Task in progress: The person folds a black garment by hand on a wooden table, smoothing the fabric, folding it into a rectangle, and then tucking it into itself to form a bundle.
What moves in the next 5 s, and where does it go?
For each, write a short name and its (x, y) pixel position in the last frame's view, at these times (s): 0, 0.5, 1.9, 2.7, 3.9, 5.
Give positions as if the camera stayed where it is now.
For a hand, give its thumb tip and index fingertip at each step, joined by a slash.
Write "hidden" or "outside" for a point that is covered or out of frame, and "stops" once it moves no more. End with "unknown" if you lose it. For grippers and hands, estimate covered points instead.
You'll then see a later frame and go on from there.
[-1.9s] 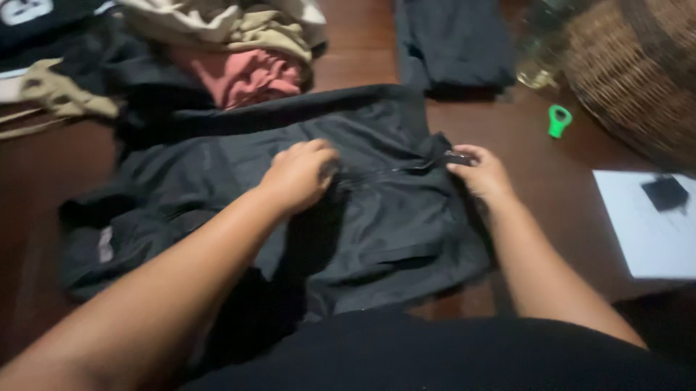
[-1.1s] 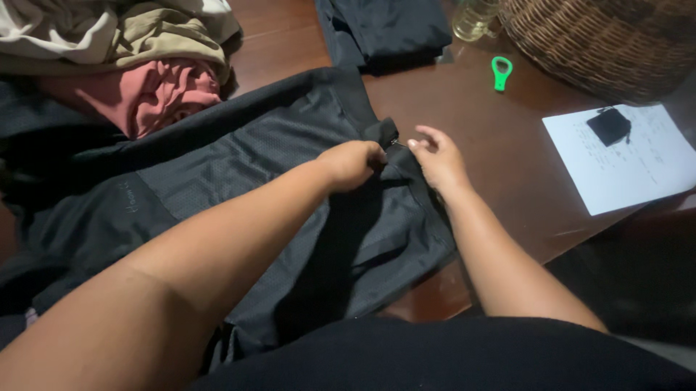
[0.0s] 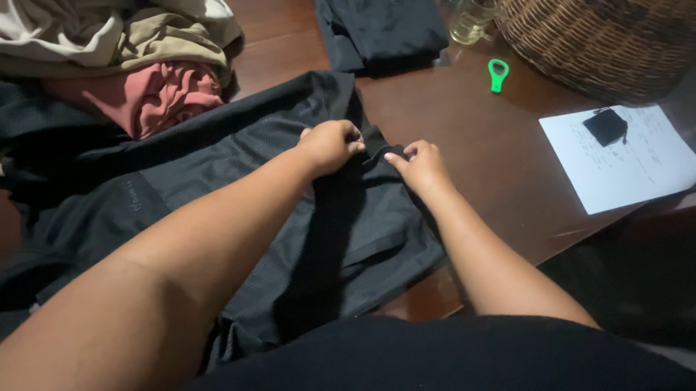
left hand: (361, 151)/(357, 145) (354, 125)/(357, 132) (347, 132)/(359, 141) (353, 148)/(358, 151) (358, 142)/(356, 147) (385, 121)/(380, 136)
right hand: (389, 157)/(409, 152) (378, 146)/(379, 137) (354, 152)/(351, 158) (359, 151)/(357, 161) (375, 144)/(371, 152) (391, 118)/(381, 128)

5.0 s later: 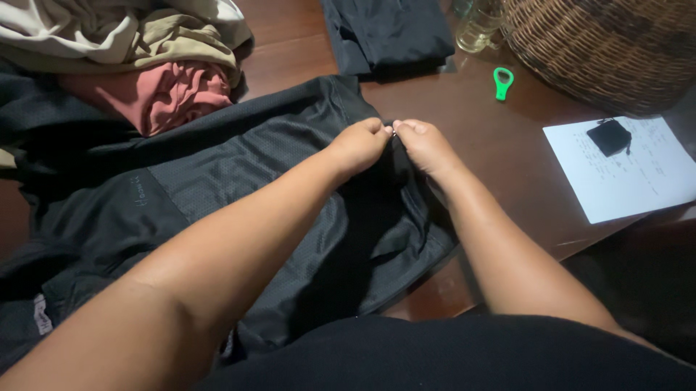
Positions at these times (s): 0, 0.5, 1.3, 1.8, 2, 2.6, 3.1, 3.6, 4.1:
black zip-up jacket: (261, 223) (261, 207) (249, 213) (250, 211) (248, 209) (244, 210) (245, 213) (246, 217) (240, 221)
left hand: (390, 126)/(384, 140) (355, 146)/(352, 156) (310, 181)/(296, 190) (268, 198)/(256, 204) (243, 207)/(232, 216) (176, 235)/(164, 244) (93, 271)/(76, 280) (32, 298)/(14, 315) (219, 243)/(207, 215)
right hand: (395, 123)/(386, 133) (431, 114)/(426, 124) (396, 142)/(412, 139) (397, 144)/(413, 142) (396, 144)/(412, 141) (395, 145)/(411, 142) (395, 147)/(411, 144) (395, 150)/(411, 144) (305, 200)/(297, 165)

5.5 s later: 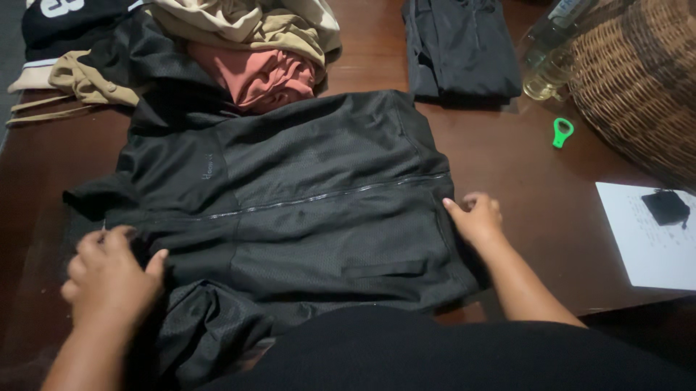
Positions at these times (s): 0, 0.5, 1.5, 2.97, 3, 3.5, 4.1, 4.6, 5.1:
black zip-up jacket: (288, 204) (288, 202) (298, 219) (294, 206) (294, 206) (294, 206) (294, 206) (294, 206) (287, 204)
left hand: (160, 252)/(123, 230) (240, 323)/(233, 281) (211, 160)/(216, 157) (291, 163)/(288, 135) (283, 164)/(279, 135) (234, 173)/(212, 147) (286, 188)/(267, 158) (184, 146)/(133, 117) (169, 125)/(165, 116)
right hand: (447, 199)/(475, 184) (436, 211)/(442, 197) (452, 152)/(460, 140) (339, 151)/(333, 126) (348, 148)/(344, 124) (301, 181)/(298, 150) (317, 197)/(319, 163) (365, 133)/(374, 89) (370, 126)/(364, 101)

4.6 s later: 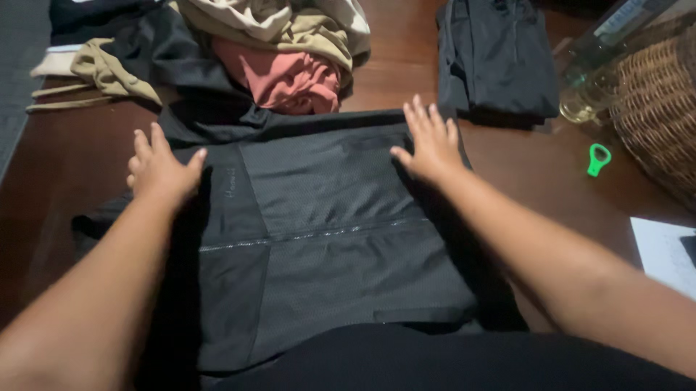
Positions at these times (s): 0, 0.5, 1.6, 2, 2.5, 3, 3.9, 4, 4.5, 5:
black zip-up jacket: (315, 234) (311, 238) (317, 325) (319, 302) (289, 106) (320, 181) (316, 231) (312, 257) (324, 256) (334, 260)
left hand: (204, 156)/(152, 123) (190, 136)/(186, 124) (228, 385)/(227, 343) (221, 326)/(242, 303) (184, 56)/(163, 27) (228, 206)/(226, 167) (216, 189)/(255, 207) (267, 244)/(270, 265) (201, 124)/(194, 111) (282, 191)/(256, 220)
right hand: (396, 152)/(410, 106) (402, 146)/(397, 117) (451, 358)/(425, 322) (456, 296)/(426, 268) (413, 137)/(403, 107) (439, 193)/(416, 155) (427, 215)/(421, 214) (408, 259)/(404, 258) (433, 155)/(434, 129) (429, 200)/(422, 189)

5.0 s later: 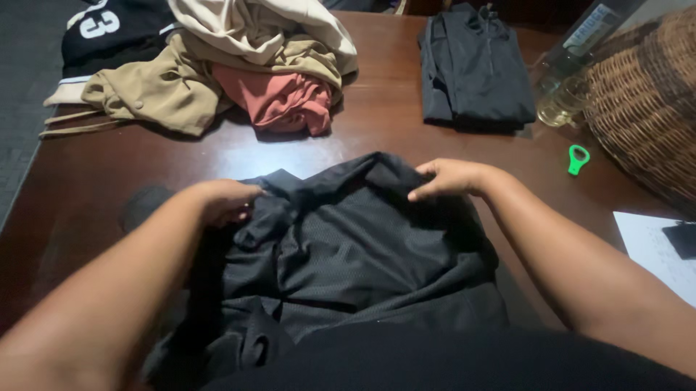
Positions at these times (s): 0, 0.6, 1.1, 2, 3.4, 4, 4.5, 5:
black zip-up jacket: (326, 255) (320, 202) (312, 212) (306, 223) (309, 232) (315, 236) (309, 231) (305, 227)
left hand: (276, 196)/(252, 224) (188, 5)/(184, 3) (286, 192)/(277, 158) (302, 336)/(294, 290) (261, 237)/(230, 205) (227, 149)/(214, 141) (240, 149)/(214, 131) (231, 225)/(213, 195)
right hand: (412, 196)/(406, 187) (465, 93)/(467, 72) (431, 186)/(458, 162) (403, 284)/(405, 254) (424, 219)/(427, 193) (432, 145)/(455, 137) (422, 132)/(442, 109) (414, 201)/(422, 173)

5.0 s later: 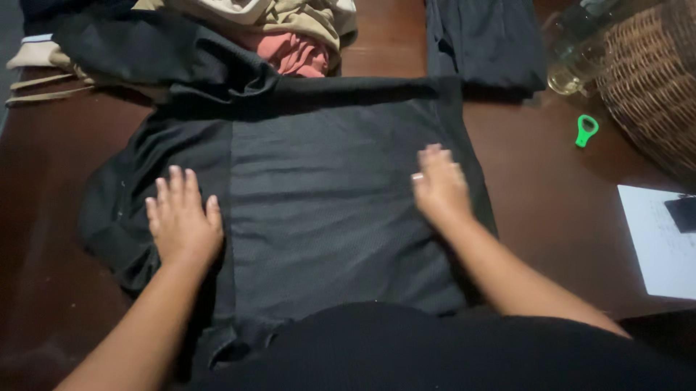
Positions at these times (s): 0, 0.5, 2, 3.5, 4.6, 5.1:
black zip-up jacket: (299, 201) (306, 199) (304, 218) stops
left hand: (220, 200)/(199, 168) (286, 251)/(268, 211) (297, 236)/(280, 196) (252, 223)/(224, 186) (290, 237)/(278, 200) (329, 259)/(323, 219)
right hand: (414, 174)/(422, 144) (481, 216)/(501, 210) (350, 252)/(346, 216) (414, 222)/(426, 185) (373, 210)/(371, 179) (376, 261)/(372, 224)

